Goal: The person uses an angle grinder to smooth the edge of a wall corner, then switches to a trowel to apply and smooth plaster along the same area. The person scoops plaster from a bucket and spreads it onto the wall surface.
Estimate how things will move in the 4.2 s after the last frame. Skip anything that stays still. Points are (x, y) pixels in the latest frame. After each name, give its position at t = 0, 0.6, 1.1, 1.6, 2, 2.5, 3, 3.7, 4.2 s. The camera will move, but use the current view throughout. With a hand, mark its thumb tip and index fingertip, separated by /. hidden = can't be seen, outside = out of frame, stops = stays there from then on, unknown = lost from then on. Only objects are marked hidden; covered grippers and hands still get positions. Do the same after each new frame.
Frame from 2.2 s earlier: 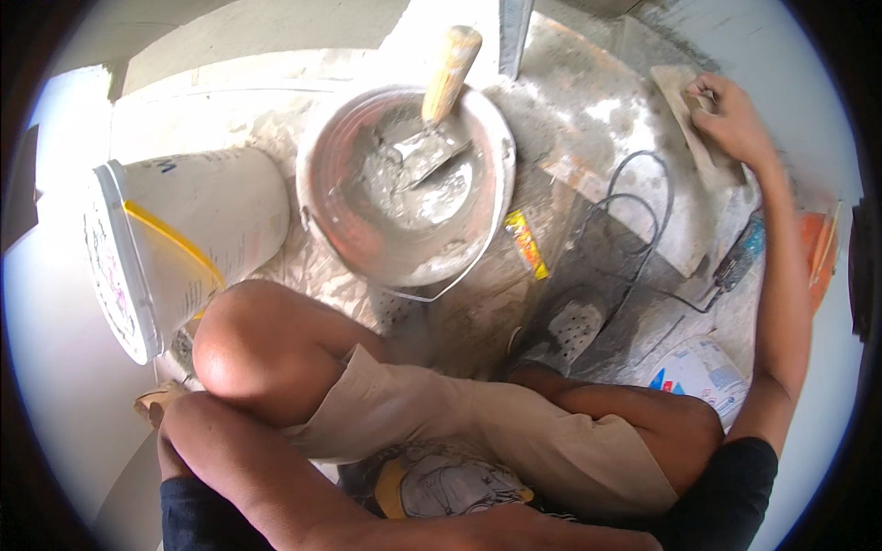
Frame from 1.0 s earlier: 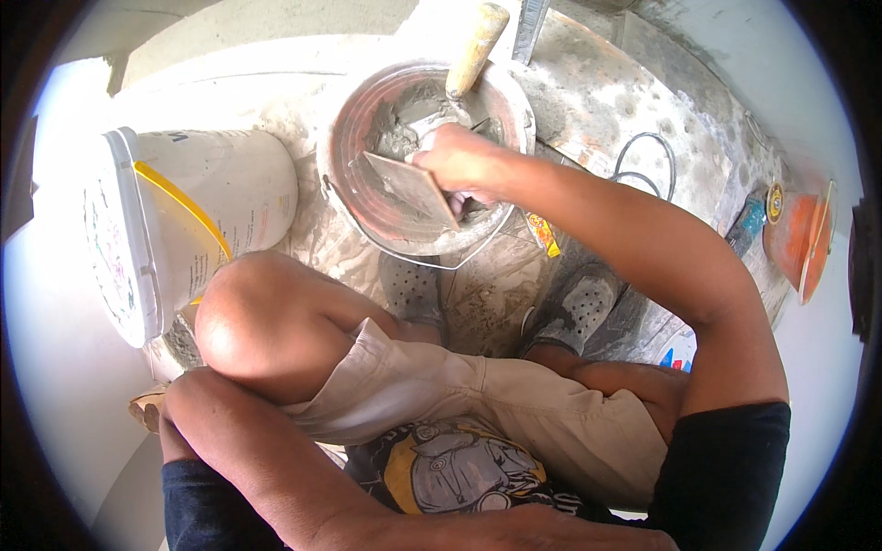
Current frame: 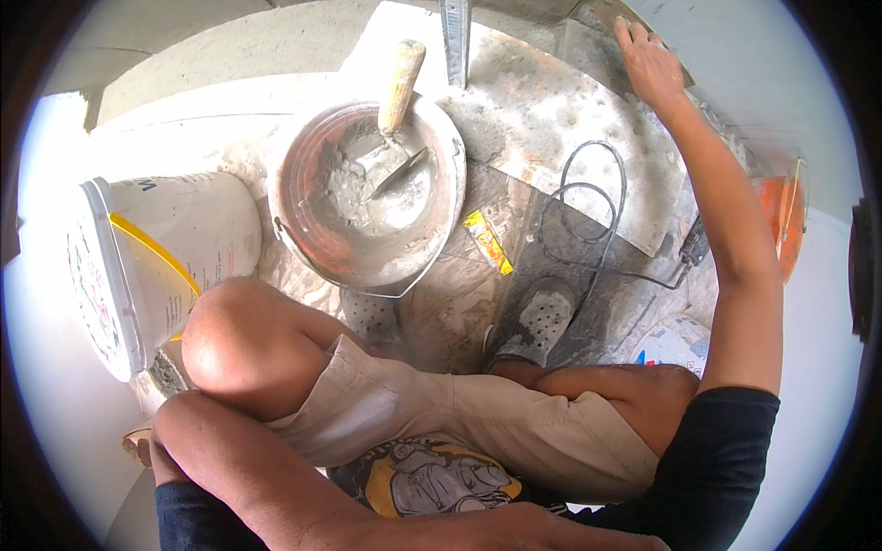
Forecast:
flat rectangular plastering float: (639, 44) (623, 40) (630, 43) (635, 41) (636, 34) (640, 27) (650, 25) (657, 17) (666, 14)
right hand: (638, 53)/(621, 19) (623, 46)/(610, 19) (626, 50)/(617, 25) (626, 50)/(623, 37) (624, 41)/(620, 15) (629, 36)/(623, 8) (638, 35)/(629, 5) (645, 32)/(634, 1) (653, 32)/outside

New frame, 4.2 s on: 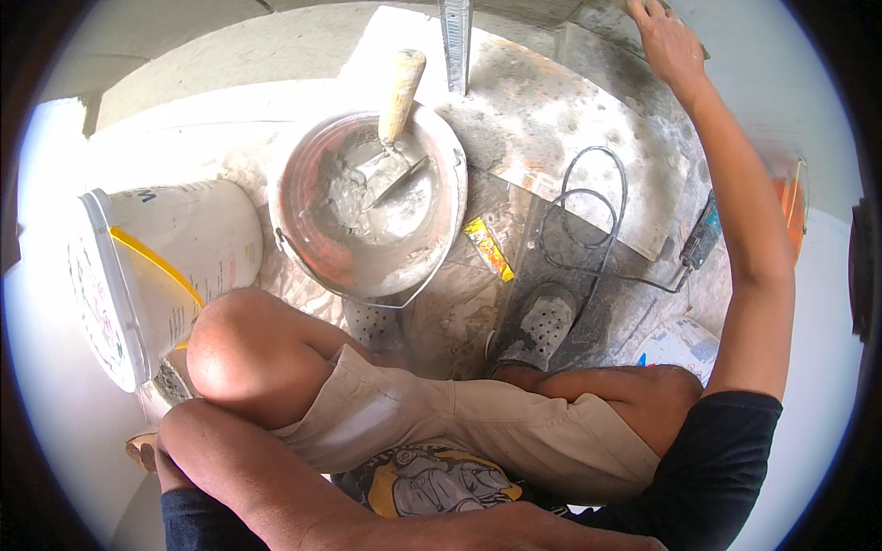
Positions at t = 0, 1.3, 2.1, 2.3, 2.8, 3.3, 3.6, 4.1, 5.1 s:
flat rectangular plastering float: (666, 17) (664, 21) (645, 39) (642, 22) (673, 89) (369, 224) (366, 239) (362, 227) (677, 26)
right hand: (653, 34)/(639, 0) (652, 36)/(637, 7) (631, 49)/(637, 24) (638, 32)/(644, 4) (685, 75)/(648, 42) (376, 201)/(381, 218) (376, 229)/(385, 236) (356, 210)/(364, 221) (679, 40)/(664, 4)

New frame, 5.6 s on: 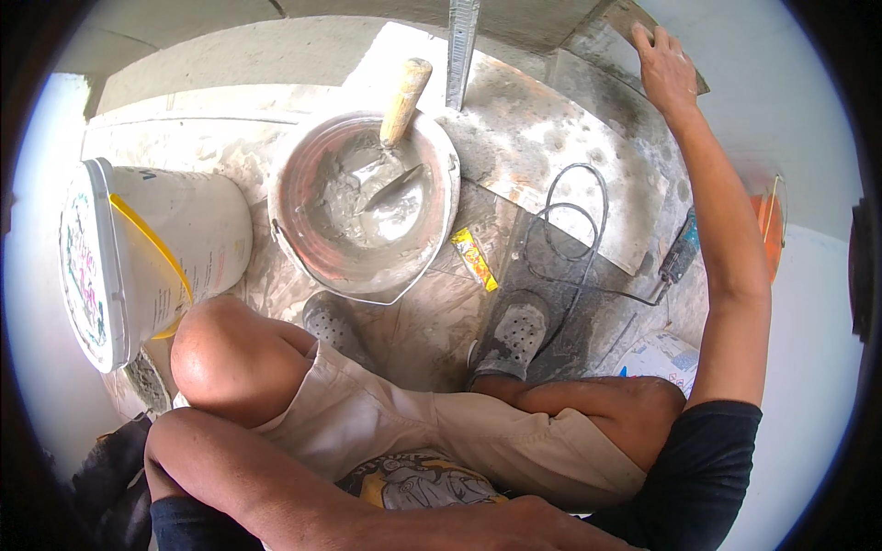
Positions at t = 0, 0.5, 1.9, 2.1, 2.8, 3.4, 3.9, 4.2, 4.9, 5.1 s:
flat rectangular plastering float: (657, 47) (652, 44) (659, 42) (664, 53) (670, 42) (681, 43) (681, 45) (674, 32) (647, 29) (640, 56)
right hand: (650, 53)/(637, 26) (640, 44)/(631, 23) (647, 38)/(641, 21) (650, 45)/(647, 29) (660, 42)/(655, 25) (675, 46)/(666, 22) (674, 47)/(662, 21) (673, 29)/outside (634, 32)/(643, 6) (629, 51)/(636, 26)

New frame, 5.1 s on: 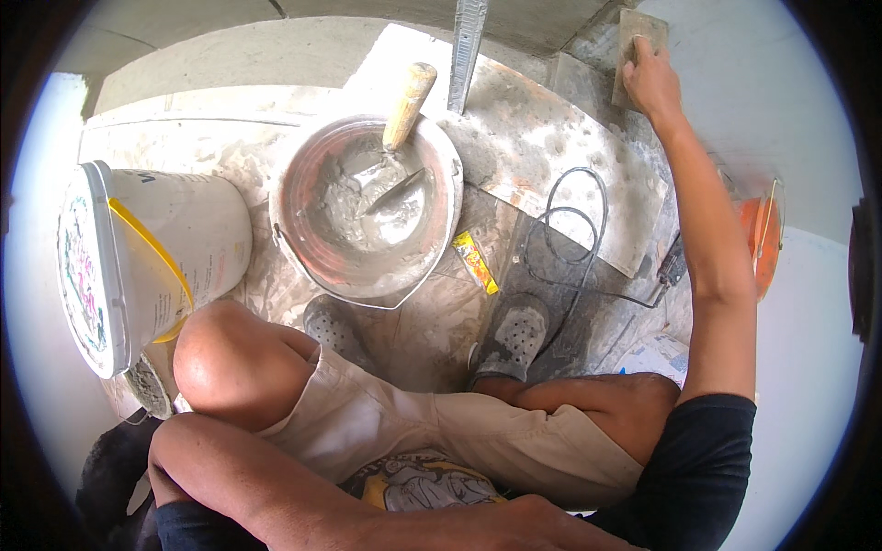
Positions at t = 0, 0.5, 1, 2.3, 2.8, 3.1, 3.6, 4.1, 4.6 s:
flat rectangular plastering float: (639, 59) (630, 67) (625, 73) (634, 52) (667, 85) (425, 224) (374, 236) (390, 215) (605, 130)
right hand: (629, 55)/(636, 30) (622, 63)/(627, 42) (614, 69)/(619, 49) (619, 63)/(620, 43) (689, 66)/(655, 51) (424, 198)/(421, 181) (368, 209)/(387, 214) (384, 188)/(386, 198) (625, 121)/(601, 113)

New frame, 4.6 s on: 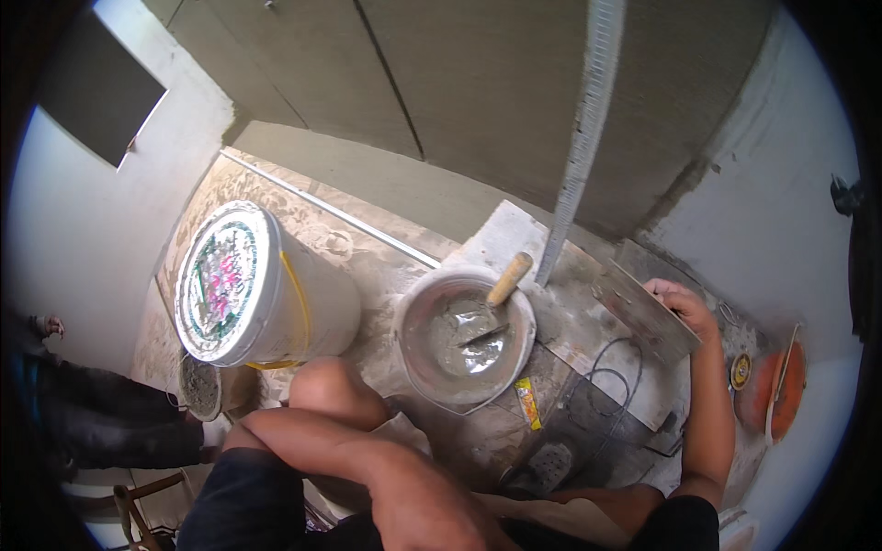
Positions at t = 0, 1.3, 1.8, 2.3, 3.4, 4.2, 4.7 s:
flat rectangular plastering float: (645, 311) (665, 298) (678, 294) (662, 268) (668, 258) (666, 260) (664, 253)
left hand: outside (563, 523)/(582, 514) (493, 498)/(489, 464) (531, 499)/(561, 480) (531, 488)/(557, 467) (521, 491)/(551, 470) (517, 495)/(550, 467)
right hand: (660, 304)/(645, 299) (670, 288)/(665, 272) (684, 287)/(670, 278) (664, 276)/(656, 258) (665, 266)/(661, 251) (660, 266)/(659, 257) (661, 261)/(658, 247)

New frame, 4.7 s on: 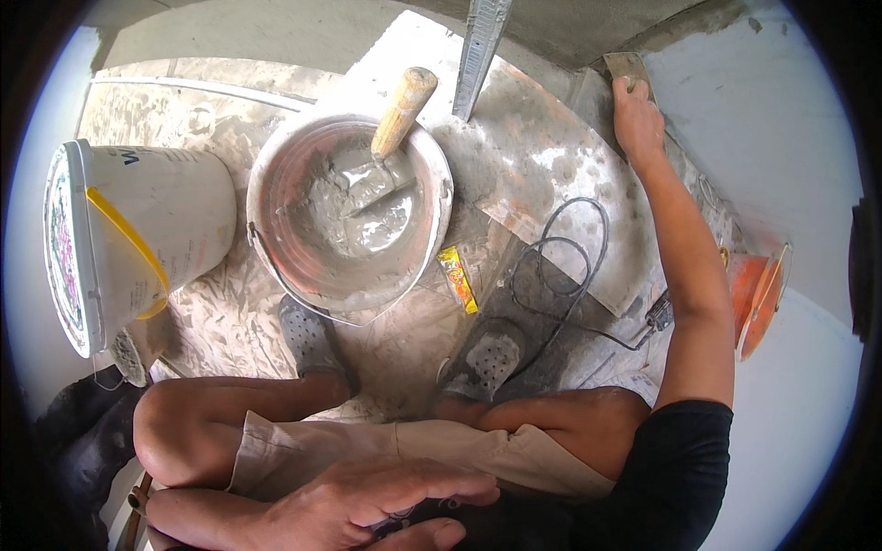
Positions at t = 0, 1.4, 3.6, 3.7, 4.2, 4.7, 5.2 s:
flat rectangular plastering float: (631, 94) (639, 92) (630, 200) (600, 192) (521, 200) (504, 200) (517, 201)
left hand: (428, 523)/(475, 478) (432, 527)/(477, 482) (483, 358)/(490, 328) (487, 345)/(494, 322) (493, 342)/(498, 322) (494, 349)/(500, 329) (477, 444)/(484, 422)
right hand: (627, 103)/(624, 85) (636, 104)/(633, 84) (616, 190)/(595, 173) (605, 187)/(576, 165) (525, 188)/(479, 172) (513, 187)/(476, 171) (547, 208)/(528, 158)

